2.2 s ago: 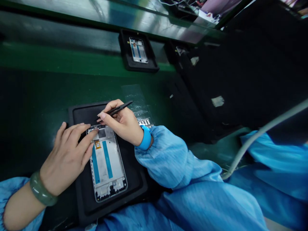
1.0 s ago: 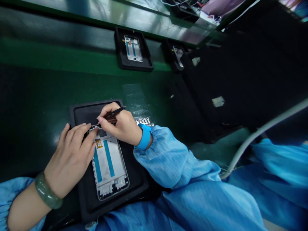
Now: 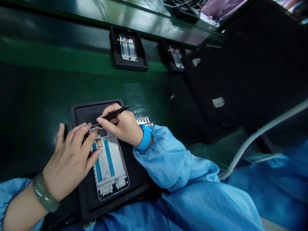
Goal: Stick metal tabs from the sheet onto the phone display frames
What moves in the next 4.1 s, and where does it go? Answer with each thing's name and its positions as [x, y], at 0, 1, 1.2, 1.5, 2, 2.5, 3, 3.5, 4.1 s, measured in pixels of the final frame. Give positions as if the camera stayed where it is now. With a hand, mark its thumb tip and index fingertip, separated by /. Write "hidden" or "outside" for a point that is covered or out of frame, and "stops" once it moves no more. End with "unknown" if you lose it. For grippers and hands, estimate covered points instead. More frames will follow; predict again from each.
black tweezers: [113, 115] [111, 116] [108, 116] [113, 117] [112, 121] [113, 120] [114, 118] [112, 119] [112, 113]
left hand: [98, 149]/[98, 131] [97, 149]/[97, 131] [96, 149]/[97, 130] [95, 147]/[96, 130] [92, 134]/[92, 123] [92, 131]/[91, 127] [92, 127]/[90, 127] [92, 127]/[89, 127] [92, 135]/[89, 125]
right hand: [98, 120]/[102, 117] [95, 122]/[100, 118] [94, 121]/[98, 117] [99, 120]/[103, 118] [97, 126]/[101, 121] [98, 124]/[103, 120] [99, 122]/[103, 119] [97, 123]/[101, 119] [97, 119]/[101, 115]

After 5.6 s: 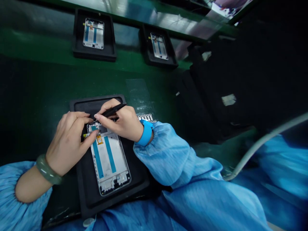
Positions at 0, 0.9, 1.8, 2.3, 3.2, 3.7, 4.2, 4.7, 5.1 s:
black tweezers: [110, 112] [108, 113] [112, 94] [123, 46] [175, 111] [171, 112] [173, 112] [177, 114] [185, 118]
black tray with phone display frame: [110, 155] [110, 155] [109, 151] [99, 46] [79, 20] stops
black tray with phone display frame: [94, 35] [94, 35] [75, 27] outside [98, 147] [100, 155] stops
clear sheet of metal tabs: [146, 118] [146, 118] [146, 118] [146, 118] [146, 118] [146, 118] [146, 118] [157, 153] [154, 146]
left hand: [95, 131]/[91, 122] [96, 131]/[91, 122] [73, 55]/[74, 50] [67, 67]/[59, 63] [138, 188]/[136, 165] [145, 143]/[147, 129] [145, 142]/[146, 130] [144, 135]/[144, 121] [145, 127]/[144, 128]
right hand: [96, 116]/[100, 113] [94, 118]/[97, 115] [115, 95]/[115, 92] [120, 52]/[124, 57] [163, 108]/[166, 111] [159, 111]/[161, 112] [158, 111]/[161, 113] [164, 111]/[165, 114] [175, 112]/[173, 116]

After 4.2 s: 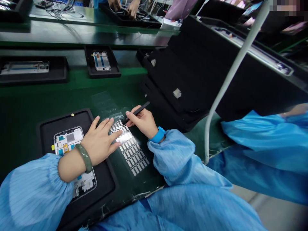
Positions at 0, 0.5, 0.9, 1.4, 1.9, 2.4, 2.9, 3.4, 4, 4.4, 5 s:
black tweezers: [137, 112] [139, 113] [142, 114] [141, 115] [141, 114] [140, 114] [141, 113] [133, 104] [33, 136] [72, 112] [74, 119]
clear sheet of metal tabs: [128, 145] [125, 149] [120, 143] [123, 142] [122, 141] [122, 141] [122, 141] [102, 120] stops
small metal tab: hidden hidden hidden [116, 130] [120, 128] [121, 127] [124, 126] [106, 114] outside [39, 136] [52, 139]
left hand: [120, 143]/[122, 131] [120, 136]/[119, 124] [118, 129]/[118, 130] [115, 128]/[118, 130] [114, 128]/[118, 129] [113, 128]/[118, 129] [114, 128]/[120, 127] [104, 131]/[102, 114] [33, 154]/[36, 158] [52, 153]/[52, 137] [64, 160]/[62, 145]
right hand: [124, 113]/[130, 114] [126, 112]/[132, 115] [132, 111]/[135, 115] [130, 111]/[133, 113] [131, 111]/[134, 112] [130, 111]/[132, 110] [131, 110]/[132, 109] [120, 99]/[124, 94] [12, 148]/[3, 133] [52, 120]/[58, 114] [56, 126]/[66, 124]

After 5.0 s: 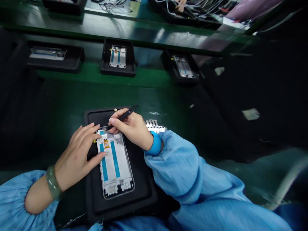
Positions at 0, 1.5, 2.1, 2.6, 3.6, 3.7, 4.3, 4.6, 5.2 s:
black tweezers: [123, 116] [121, 110] [117, 117] [117, 117] [117, 117] [116, 118] [113, 120] [113, 118] [118, 115]
left hand: [103, 152]/[102, 137] [102, 149]/[106, 132] stops
right hand: [108, 120]/[112, 118] [108, 112]/[110, 109] [106, 120]/[105, 116] [106, 120]/[105, 116] [105, 121]/[106, 119] [105, 122]/[105, 120] [103, 122]/[103, 120] [103, 122]/[103, 120] [108, 117]/[105, 117]

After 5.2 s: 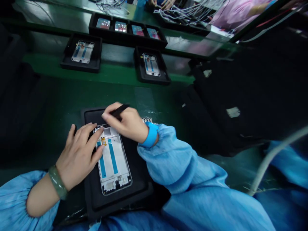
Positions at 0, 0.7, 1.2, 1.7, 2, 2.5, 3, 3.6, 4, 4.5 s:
black tweezers: [116, 112] [126, 83] [137, 68] [173, 80] [176, 108] [176, 112] [172, 117] [169, 115] [171, 114] [139, 116]
black tray with phone display frame: [115, 160] [107, 119] [106, 79] [104, 56] stops
black tray with phone display frame: [83, 53] [79, 48] [69, 37] [98, 82] [108, 146] [112, 168] stops
small metal tab: hidden hidden hidden hidden hidden hidden hidden [152, 121] [146, 121] [114, 130]
left hand: [101, 145]/[103, 129] [88, 69]/[85, 61] [78, 52]/[70, 56] [102, 112]/[100, 111] [121, 185]/[123, 188] [88, 78]/[80, 82] [150, 139]/[150, 127] [149, 140]/[149, 129] [144, 130]/[141, 124] [98, 152]/[101, 135]
right hand: [106, 113]/[104, 114] [129, 85]/[127, 84] [135, 72]/[137, 75] [176, 64]/[158, 85] [161, 108]/[162, 106] [163, 111]/[165, 113] [160, 116]/[161, 117] [158, 113]/[159, 114] [163, 111]/[159, 112] [122, 120]/[122, 117]

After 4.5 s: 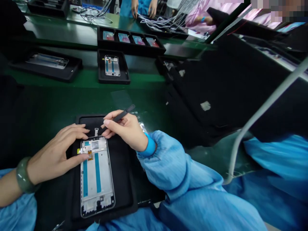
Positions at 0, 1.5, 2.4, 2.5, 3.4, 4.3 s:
black tweezers: [119, 117] [110, 117] [105, 126] [104, 127] [103, 127] [102, 128]
small metal tab: [96, 132] [89, 140] stops
left hand: [86, 156]/[88, 138] [86, 155]/[91, 144] [86, 157]/[91, 141] stops
right hand: [103, 122]/[105, 120] [95, 121]/[99, 119] [93, 132]/[92, 130] [93, 132]/[92, 130] [92, 133]/[92, 131] [90, 134]/[90, 132]

